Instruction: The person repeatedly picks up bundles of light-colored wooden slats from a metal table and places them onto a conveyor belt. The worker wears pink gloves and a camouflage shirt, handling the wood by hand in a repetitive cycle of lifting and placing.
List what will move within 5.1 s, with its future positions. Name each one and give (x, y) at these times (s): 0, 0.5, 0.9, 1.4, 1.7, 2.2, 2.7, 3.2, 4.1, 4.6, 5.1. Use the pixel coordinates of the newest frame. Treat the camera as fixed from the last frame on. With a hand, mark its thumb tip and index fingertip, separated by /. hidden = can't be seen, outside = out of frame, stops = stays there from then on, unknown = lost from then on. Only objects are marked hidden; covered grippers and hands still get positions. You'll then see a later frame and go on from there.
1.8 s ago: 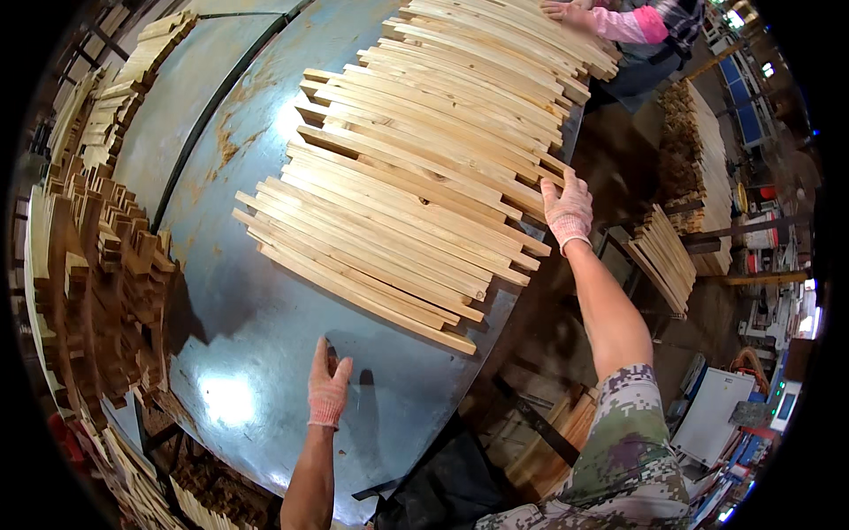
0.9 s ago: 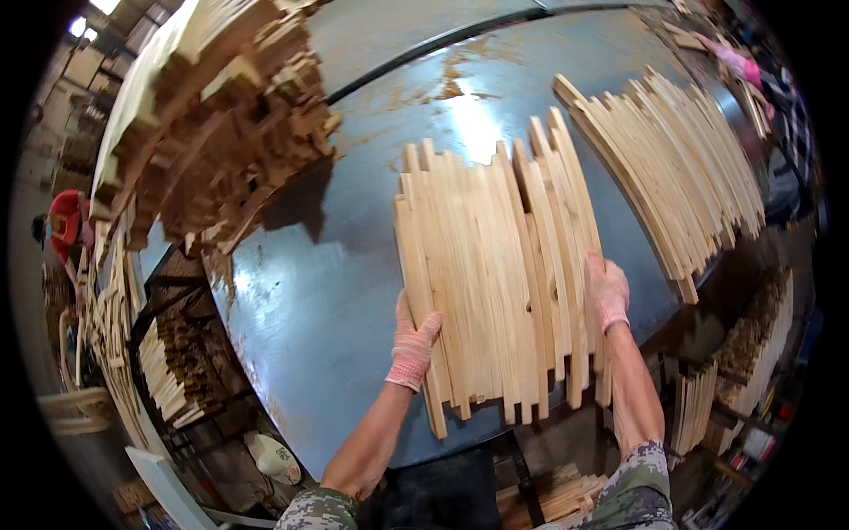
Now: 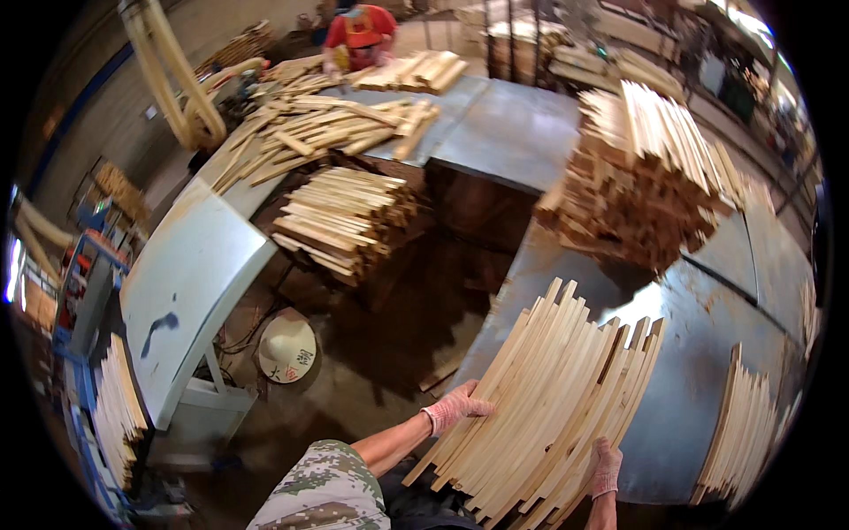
bundle of light wooden slats: (547, 404) (310, 329) (207, 344) (174, 320) (165, 319) (175, 312) (178, 313) (149, 313) stops
few light wooden slats: hidden hidden hidden hidden (136, 342) (134, 344) (127, 375) (133, 379) stops
single wooden slat: hidden hidden hidden hidden hidden hidden hidden hidden (110, 365) (118, 349) (144, 329)
left hand: (496, 409)/(491, 389) (244, 373)/(250, 355) (176, 376)/(180, 370) (152, 337)/(148, 347) (161, 369)/(141, 354) (153, 387)/(139, 371) (140, 381)/(124, 376) (128, 416)/(114, 414) (108, 481)/(99, 484) unknown
right hand: (604, 439)/(600, 437) (370, 318)/(374, 316) (219, 300)/(229, 302) (177, 278)/(190, 273) (179, 277)/(186, 267) (184, 272)/(185, 262) (190, 274)/(189, 263) (151, 283)/(150, 265) (126, 388)/(117, 369) (143, 381)/(130, 361) (175, 371)/(170, 349)

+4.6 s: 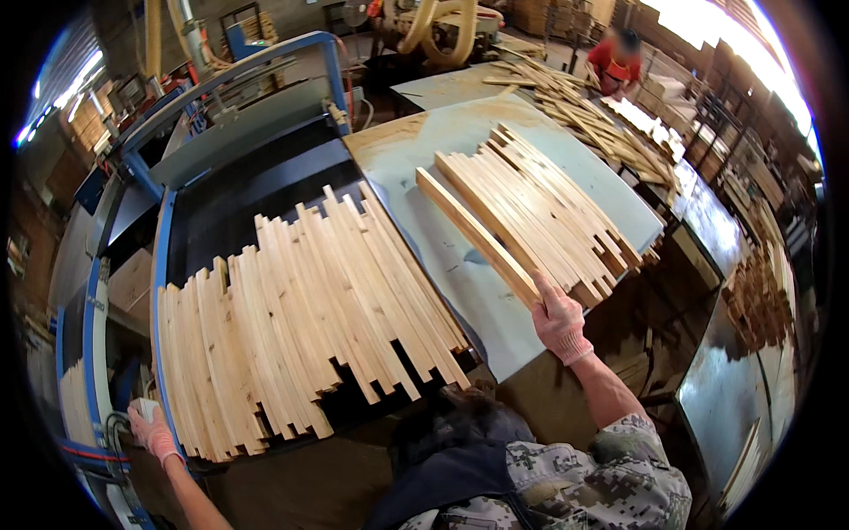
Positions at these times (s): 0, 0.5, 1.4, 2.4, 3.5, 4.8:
bundle of light wooden slats: (541, 219) (541, 219) (541, 219) (533, 247) stops
single wooden slat: (478, 238) (493, 225) (505, 253) (505, 253) hidden hidden
left hand: (153, 412)/(127, 406) (352, 365)/(340, 342) (157, 431)/(139, 426) (488, 302)/(451, 283) (551, 319)/(514, 306) (534, 289)/(491, 281)
right hand: (538, 307)/(538, 272) (554, 303)/(564, 275) (525, 324)/(524, 292) (601, 226)/(608, 211) (584, 211)/(586, 220) (573, 197)/(581, 210)

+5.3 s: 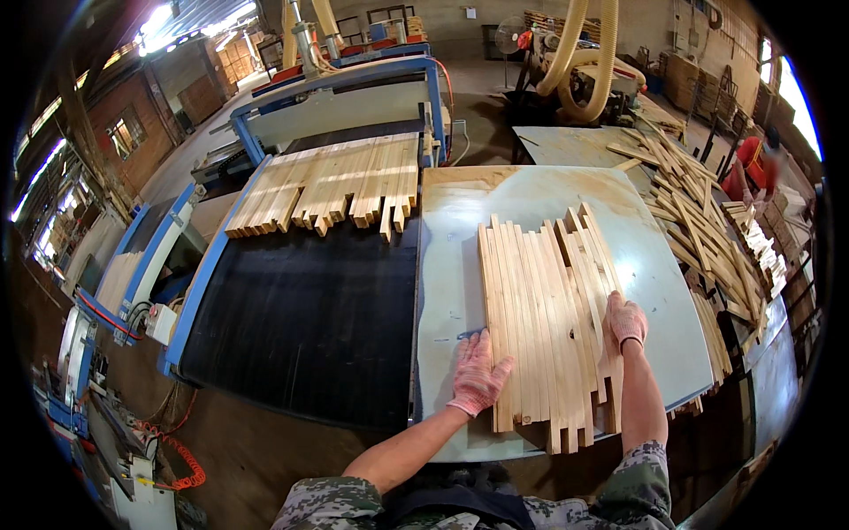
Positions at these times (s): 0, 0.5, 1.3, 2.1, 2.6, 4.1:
bundle of light wooden slats: (550, 325) (554, 321) (497, 327) (229, 299) (252, 288) hidden
left hand: (511, 361)/(481, 333) (512, 360)/(486, 329) (445, 352)/(422, 314) (221, 311)/(207, 299) (239, 293)/(234, 283) (700, 470)/(699, 461)
right hand: (618, 293)/(625, 312) (616, 292)/(621, 310) (560, 311)/(568, 332) (249, 300)/(262, 295) (293, 413)/(288, 408) (643, 522)/(639, 520)

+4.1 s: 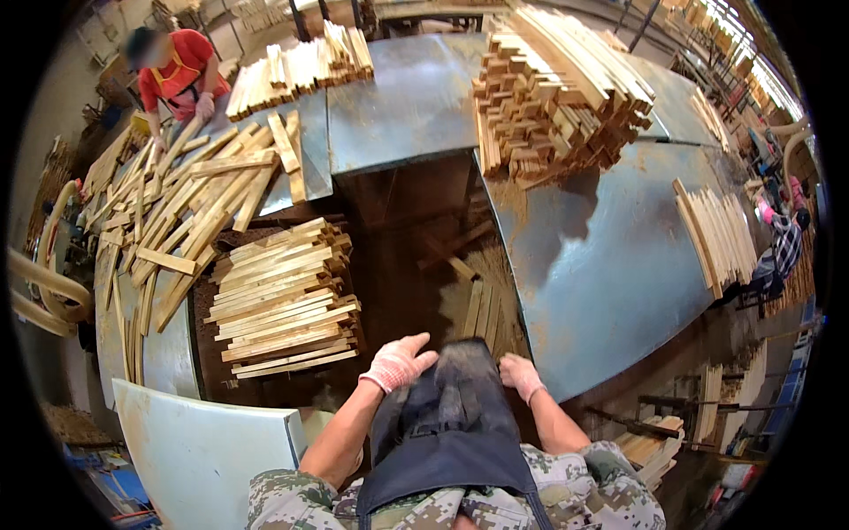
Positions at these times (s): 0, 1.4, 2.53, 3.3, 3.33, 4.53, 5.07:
thin bunch of wooden slats: (345, 50) (355, 44) (556, 77) (550, 64) (550, 64) hidden hidden
narrow bundle of wooden slats: hidden hidden hidden (366, 21) (366, 21) (340, 28) (348, 65)
left hand: (435, 355)/(424, 335) (338, 70)/(321, 69) (495, 33)/(512, 27) (454, 62)/(446, 53) (440, 68)/(431, 61) (349, 75)/(336, 77) (366, 104)/(355, 116)
right hand: (500, 364)/(496, 365) (463, 239)/(462, 253) (455, 229)/(452, 241) (446, 167)/(450, 175) (444, 159)/(449, 168) (358, 66)/(370, 67) (369, 102)/(377, 100)

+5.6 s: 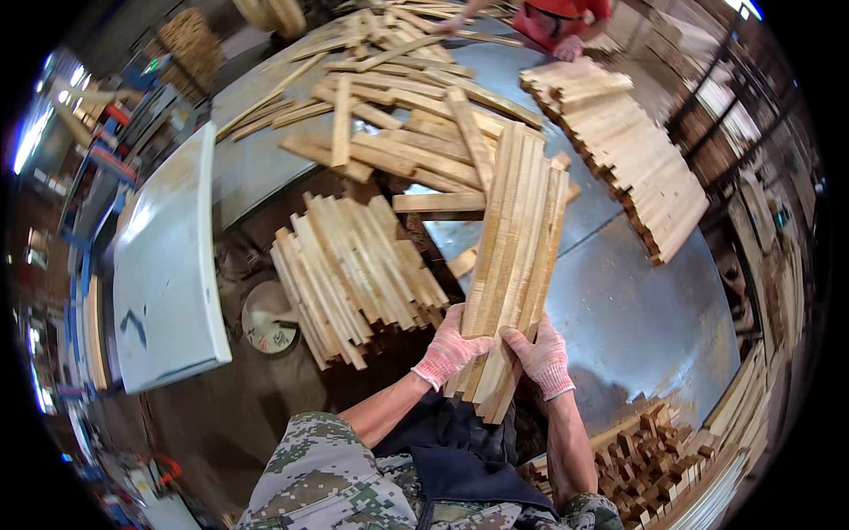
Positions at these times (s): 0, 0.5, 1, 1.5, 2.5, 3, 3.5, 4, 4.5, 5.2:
narrow bundle of wooden slats: (511, 272) (298, 295) (284, 281) (292, 285) (285, 281) (292, 283) stops
wide bundle of wooden slats: (643, 179) (643, 179) (643, 179) (643, 179) (643, 179) (643, 179) (643, 179) (657, 191) (664, 195) (609, 300)
left hand: (495, 342)/(479, 308) (339, 344)/(322, 325) (327, 379)/(323, 390) (318, 344)/(304, 341) (328, 381)/(332, 392) (368, 357)/(367, 362) (564, 249)/(555, 234) (577, 171)/(563, 161) (602, 200)/(601, 178) (497, 314)/(508, 282)
right hand: (507, 332)/(537, 300) (342, 335)/(368, 301) (309, 321)/(324, 292) (304, 308)/(317, 272) (296, 321)/(298, 296) (382, 358)/(390, 344) (612, 304)/(622, 305) (656, 261)/(667, 267) (681, 247)/(691, 263) (608, 386)/(605, 397)

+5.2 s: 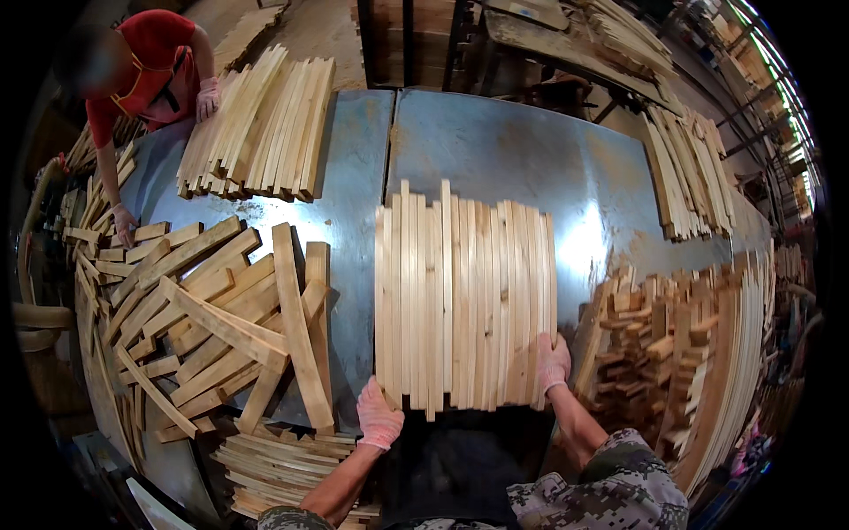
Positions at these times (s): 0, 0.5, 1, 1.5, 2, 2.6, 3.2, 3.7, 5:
wide bundle of wooden slats: (462, 302) (473, 375) (475, 378) (472, 421) (345, 496) outside hidden hidden hidden
left hand: (396, 407)/(373, 377) (395, 403)/(374, 377) (402, 382)/(388, 357) (403, 437)/(385, 412) outside/(294, 521) unknown
right hand: (546, 335)/(554, 334) (545, 387)/(536, 391) (539, 382)/(522, 388) (540, 424)/(532, 420) (482, 453)/(460, 427) outside outside unknown

